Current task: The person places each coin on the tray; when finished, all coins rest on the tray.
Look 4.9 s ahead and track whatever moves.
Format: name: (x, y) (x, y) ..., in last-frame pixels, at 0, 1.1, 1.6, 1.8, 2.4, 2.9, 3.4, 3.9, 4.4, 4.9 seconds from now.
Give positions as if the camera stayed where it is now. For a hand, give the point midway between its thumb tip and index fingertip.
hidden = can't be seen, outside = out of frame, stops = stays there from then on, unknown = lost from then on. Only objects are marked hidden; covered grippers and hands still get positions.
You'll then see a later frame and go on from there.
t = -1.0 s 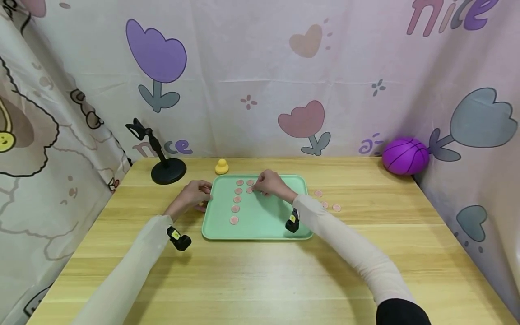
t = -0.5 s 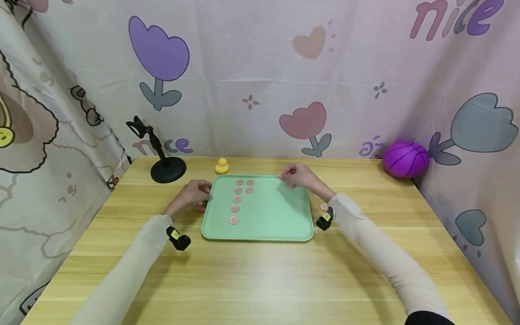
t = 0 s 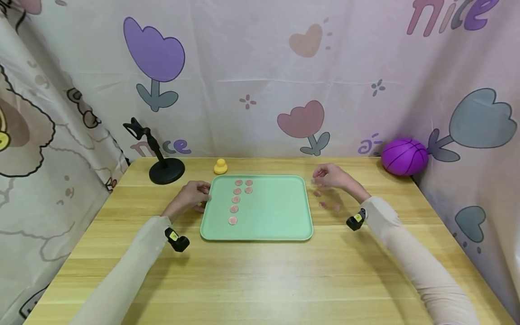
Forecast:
pink coin: (318, 193) (318, 193) (295, 185) (283, 189) (254, 197) (250, 198) (245, 198) (250, 197) stops
right hand: (310, 181) (314, 193) (292, 186) (279, 189) (250, 197) (248, 200) (245, 201) (262, 196) (308, 193) (315, 203)

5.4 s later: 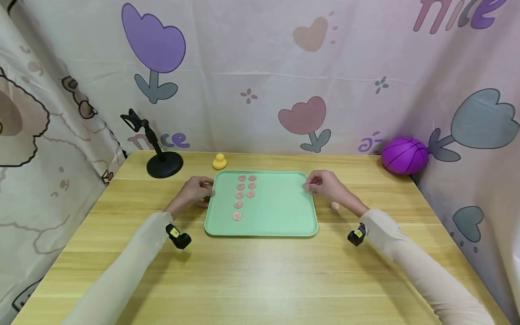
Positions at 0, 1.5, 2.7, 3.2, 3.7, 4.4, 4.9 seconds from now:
pink coin: (306, 187) (250, 205) stops
pink coin: (335, 206) (335, 206) (335, 206) (335, 206) (335, 203) (289, 192) hidden
right hand: (302, 188) (246, 207) (294, 188) (329, 199) (331, 205) (284, 196) unknown

